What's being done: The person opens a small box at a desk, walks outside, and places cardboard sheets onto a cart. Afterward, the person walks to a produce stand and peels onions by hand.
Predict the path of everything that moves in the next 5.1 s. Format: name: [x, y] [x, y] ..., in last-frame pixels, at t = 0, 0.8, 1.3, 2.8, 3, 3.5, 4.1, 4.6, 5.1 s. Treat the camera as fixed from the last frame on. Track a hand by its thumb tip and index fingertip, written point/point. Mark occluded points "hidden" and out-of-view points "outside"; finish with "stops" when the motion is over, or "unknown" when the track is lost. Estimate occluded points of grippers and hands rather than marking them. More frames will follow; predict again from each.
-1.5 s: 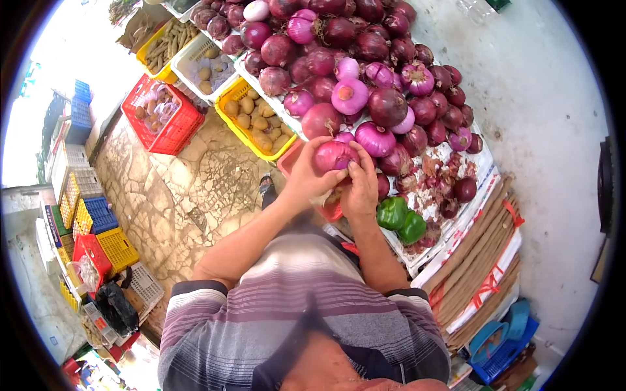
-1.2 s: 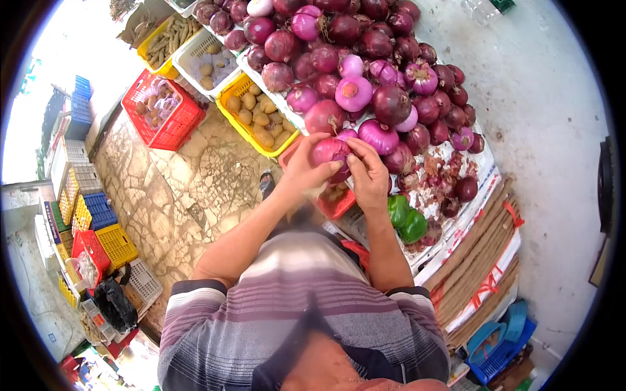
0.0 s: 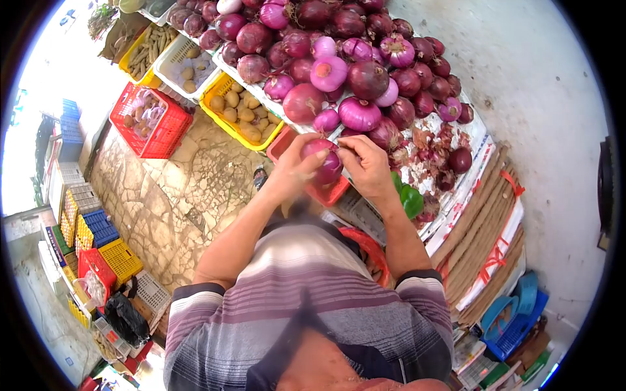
red onion: [323, 161] [324, 173] [324, 177] [334, 169] [337, 169] [334, 172] [333, 169] [334, 168] [337, 160]
left hand: [325, 154]/[322, 140] [316, 149]/[324, 153] [315, 145]/[328, 159] [332, 143]/[333, 147] [335, 146]/[335, 146] [338, 160]/[337, 151] [339, 165]/[331, 149] [337, 160]/[332, 146] [344, 169]/[334, 144]
right hand: [343, 149]/[344, 145] [339, 158]/[338, 150] [342, 156]/[343, 156] [431, 163]/[436, 157] [378, 163]/[375, 154] [352, 160]/[348, 154] [354, 163]/[355, 161] [361, 161]/[360, 160] [355, 164]/[359, 166]

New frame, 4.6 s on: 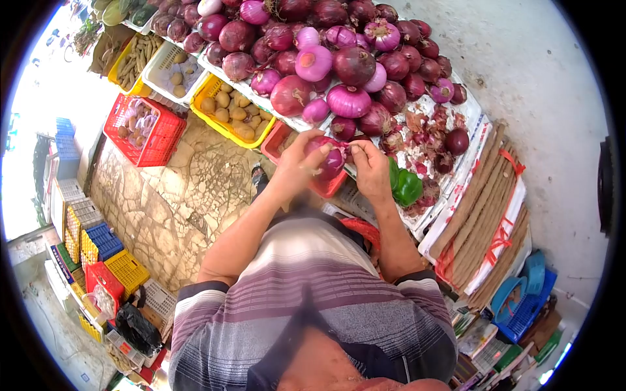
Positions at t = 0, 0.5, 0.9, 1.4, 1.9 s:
left hand: [328, 149]/[322, 135] [336, 157]/[324, 133] [330, 154]/[318, 132] [331, 151]/[323, 132] [311, 135]/[320, 125]
right hand: [354, 147]/[353, 147] [348, 152]/[352, 153] [342, 147]/[343, 144] [355, 144]/[353, 144] [412, 142]/[407, 142]

